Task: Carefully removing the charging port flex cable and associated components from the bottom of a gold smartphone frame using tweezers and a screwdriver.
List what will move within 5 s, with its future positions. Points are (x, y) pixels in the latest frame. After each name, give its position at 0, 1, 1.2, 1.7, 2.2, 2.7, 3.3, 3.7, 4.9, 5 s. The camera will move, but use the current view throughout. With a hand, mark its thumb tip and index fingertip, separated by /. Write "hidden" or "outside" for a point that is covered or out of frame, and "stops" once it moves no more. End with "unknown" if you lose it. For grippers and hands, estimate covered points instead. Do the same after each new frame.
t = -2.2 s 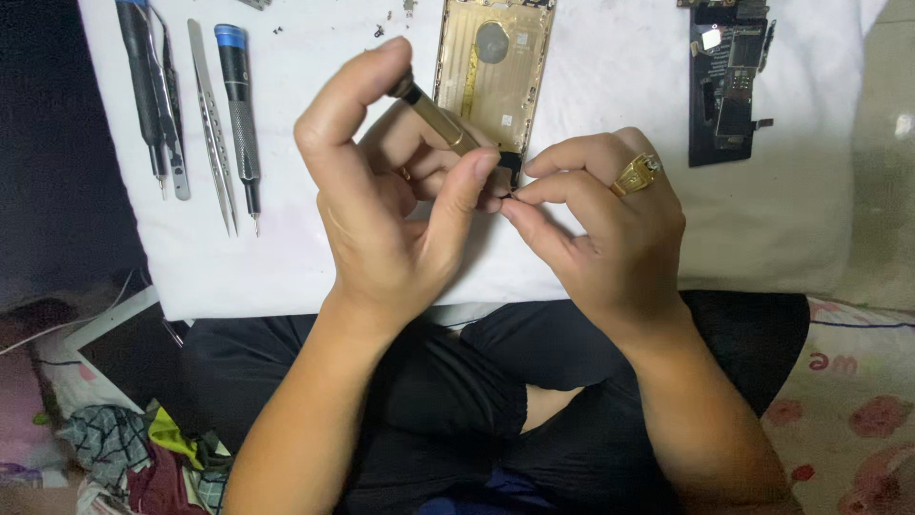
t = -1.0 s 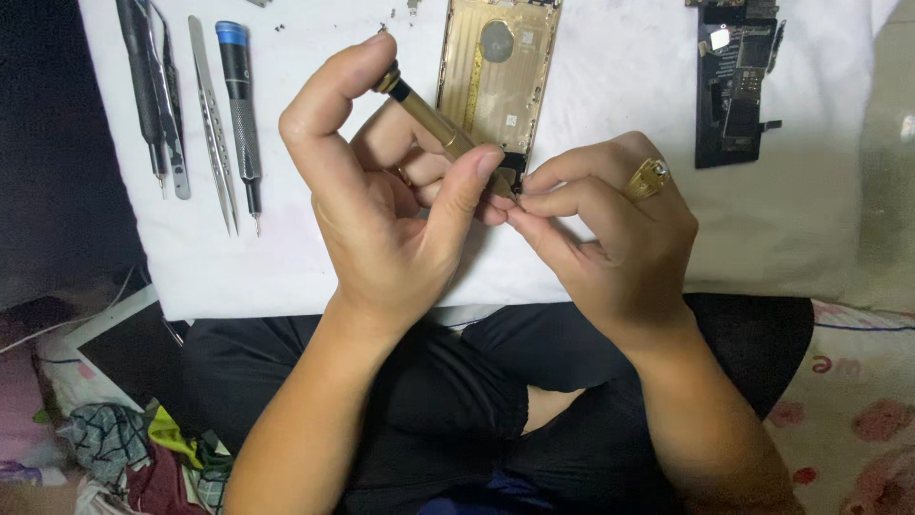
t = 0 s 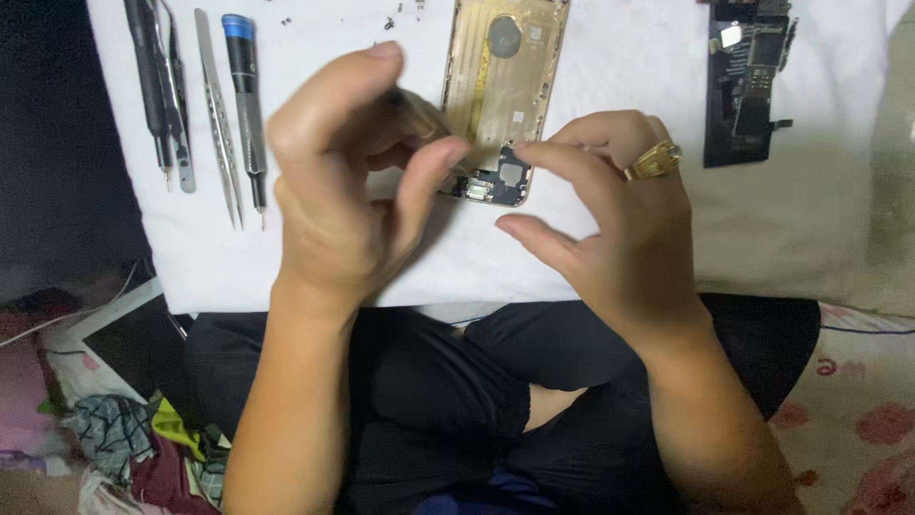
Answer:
gold precision screwdriver: (423, 117) (469, 148) hidden hidden hidden hidden (405, 97) (274, 40) (434, 109) (438, 108)
gold smartphone frame: (500, 94) (503, 93) (504, 93) (504, 92) (504, 90) (502, 92) (500, 95) (498, 94) (527, 91) (527, 91)
left hand: (455, 146)/(368, 65) (499, 150)/(467, 101) (489, 156)/(489, 123) (505, 157)/(497, 123) (501, 171)/(508, 131) (498, 154)/(501, 115) (434, 128)/(365, 47) (253, 16)/outside (463, 120)/(355, 30) (465, 121)/(360, 32)
right hand: (497, 212)/(525, 146) (505, 196)/(539, 136) (503, 192)/(536, 130) (505, 199)/(540, 132) (504, 198)/(545, 134) (503, 198)/(537, 133) (517, 212)/(523, 140) (523, 196)/(526, 139) (518, 178)/(533, 170) (521, 176)/(535, 175)

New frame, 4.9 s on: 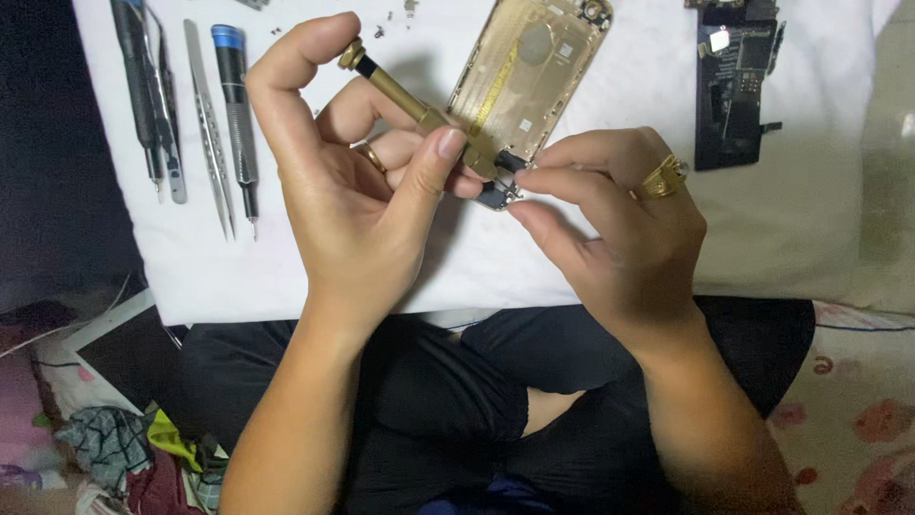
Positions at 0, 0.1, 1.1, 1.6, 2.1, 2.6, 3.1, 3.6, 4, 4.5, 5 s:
gold precision screwdriver: (425, 117) (428, 117) (430, 119) (432, 123) (433, 126) (435, 129) (453, 149) (470, 163) (444, 158) (408, 150) (408, 137)
left hand: (453, 128)/(344, 41) (456, 129)/(349, 42) (460, 132)/(349, 44) (459, 141)/(347, 50) (461, 141)/(349, 50) (470, 149)/(357, 59) (478, 181)/(408, 102) (487, 192)/(439, 123) (499, 220)/(525, 183) (448, 193)/(340, 104) (425, 132)/(325, 66)
right hand: (511, 184)/(525, 176) (514, 182)/(527, 181) (507, 183)/(538, 195) (508, 192)/(535, 200) (507, 187)/(537, 202) (500, 194)/(536, 189) (514, 184)/(528, 142) (512, 188)/(529, 137) (525, 176)/(526, 138) (507, 187)/(524, 144) (490, 194)/(517, 179)

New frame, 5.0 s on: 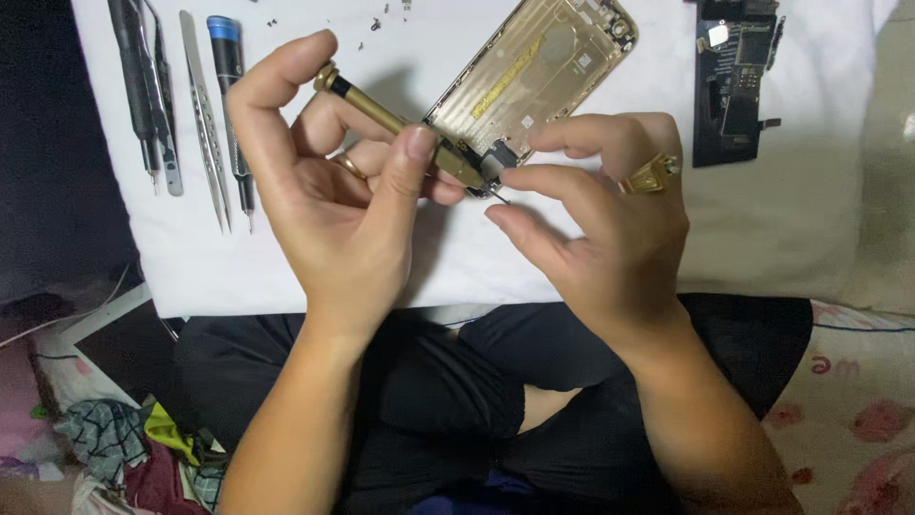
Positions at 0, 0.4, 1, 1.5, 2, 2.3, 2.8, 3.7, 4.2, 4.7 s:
gold precision screwdriver: (405, 132) (406, 131) (406, 132) (396, 132) (389, 124) (399, 123) (430, 140) hidden hidden hidden
left hand: (422, 127)/(321, 59) (428, 126)/(329, 59) (429, 132)/(322, 60) (421, 135)/(303, 60) (416, 138)/(323, 77) (431, 144)/(340, 79) (449, 161)/(380, 105) (458, 182)/(488, 181) (480, 179)/(468, 152) (490, 203)/(488, 160)
right hand: (488, 190)/(515, 175) (496, 177)/(522, 195) (492, 183)/(525, 199) (486, 192)/(527, 137) (482, 163)/(521, 99) (483, 157)/(514, 103) (480, 163)/(515, 101) (483, 143)/(506, 101) (482, 149)/(506, 100) (493, 137)/(512, 104)

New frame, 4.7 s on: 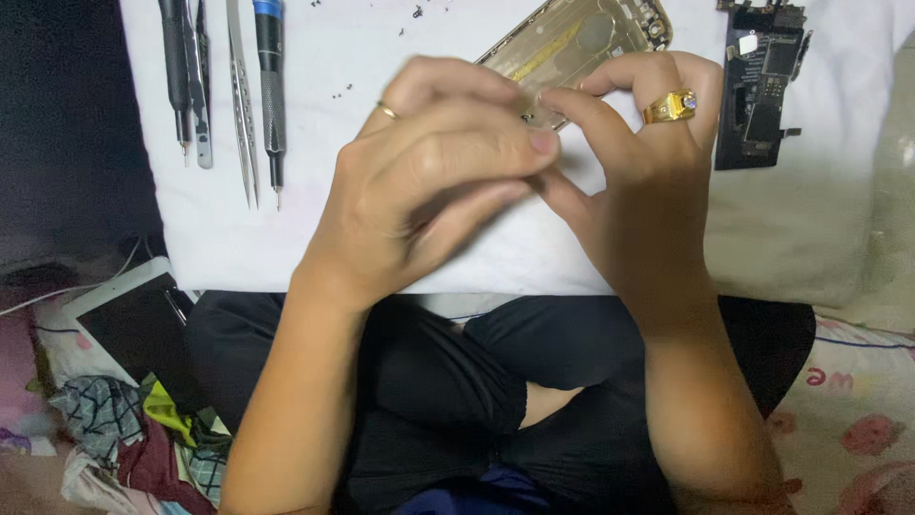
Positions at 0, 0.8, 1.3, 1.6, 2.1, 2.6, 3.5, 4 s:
gold precision screwdriver: hidden (235, 57) (209, 58) (230, 16) (215, 17) (230, 17) (258, 17) (278, 21)
gold smartphone frame: (559, 70) (554, 71) (540, 91) (541, 93) (532, 84) (534, 79) (537, 79) (541, 77)
left hand: (533, 187)/(540, 143) (256, 44)/outside (227, 2)/outside outside (252, 19)/outside (260, 16)/outside (291, 17)/outside (307, 16)/outside
right hand: (526, 129)/(549, 98) (485, 165)/(510, 120) (489, 186)/(519, 161) (521, 202)/(539, 176) (535, 192)/(538, 171) (539, 183)/(535, 164) (541, 183)/(534, 163) (532, 181)/(533, 153)

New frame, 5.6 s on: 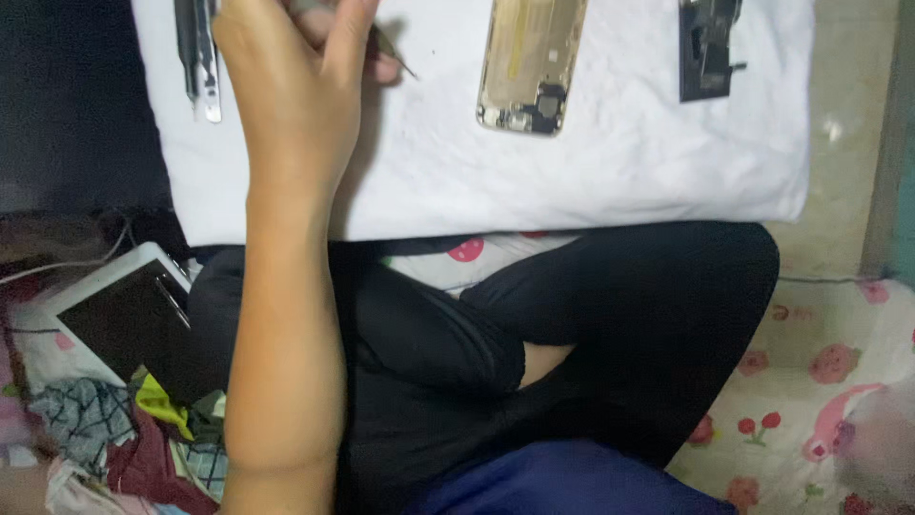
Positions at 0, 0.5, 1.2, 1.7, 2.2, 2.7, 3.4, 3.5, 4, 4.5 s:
gold precision screwdriver: (383, 43) (393, 53) (392, 64) (342, 4) (394, 5) (444, 27) (448, 29) stops
gold smartphone frame: (533, 40) (533, 40) (533, 40) (525, 18) (535, 19) (536, 12) stops
left hand: outside/(323, 14) (356, 5)/(350, 44) outside/(347, 15) outside (426, 6)/outside (477, 34)/outside (479, 34)/outside (481, 34)/outside (482, 38)/outside (479, 42)/outside

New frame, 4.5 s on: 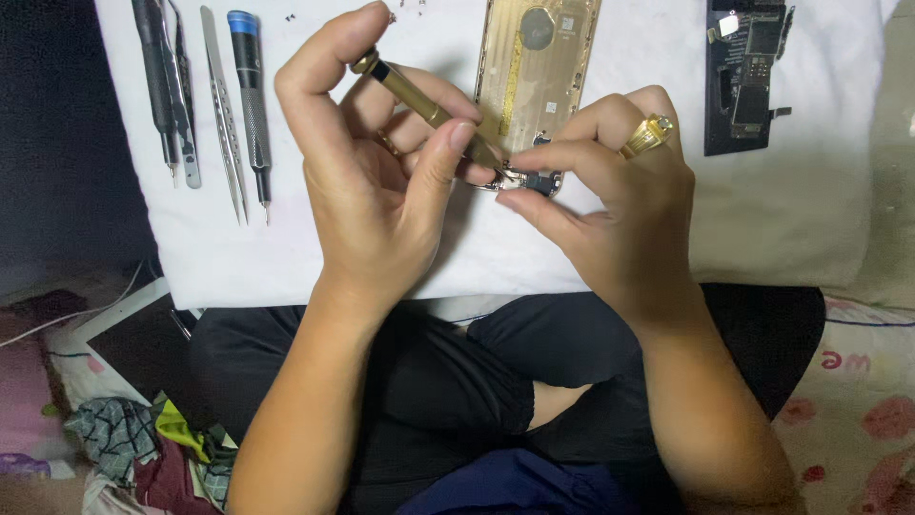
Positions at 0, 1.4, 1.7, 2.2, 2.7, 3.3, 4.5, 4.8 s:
gold precision screwdriver: (433, 116) hidden hidden hidden hidden hidden (328, 56) (369, 74)
left hand: (464, 123)/(370, 31) (519, 197)/(542, 162) (521, 190)/(543, 170) (516, 185)/(538, 161) (536, 199)/(548, 154) (526, 189)/(556, 159) (346, 65)/outside (386, 83)/(270, 6)
right hand: (491, 182)/(523, 158) (525, 181)/(537, 153) (527, 181)/(541, 146) (522, 188)/(544, 148) (524, 185)/(549, 152) (527, 179)/(547, 153) (525, 186)/(542, 152) (520, 177)/(539, 149)

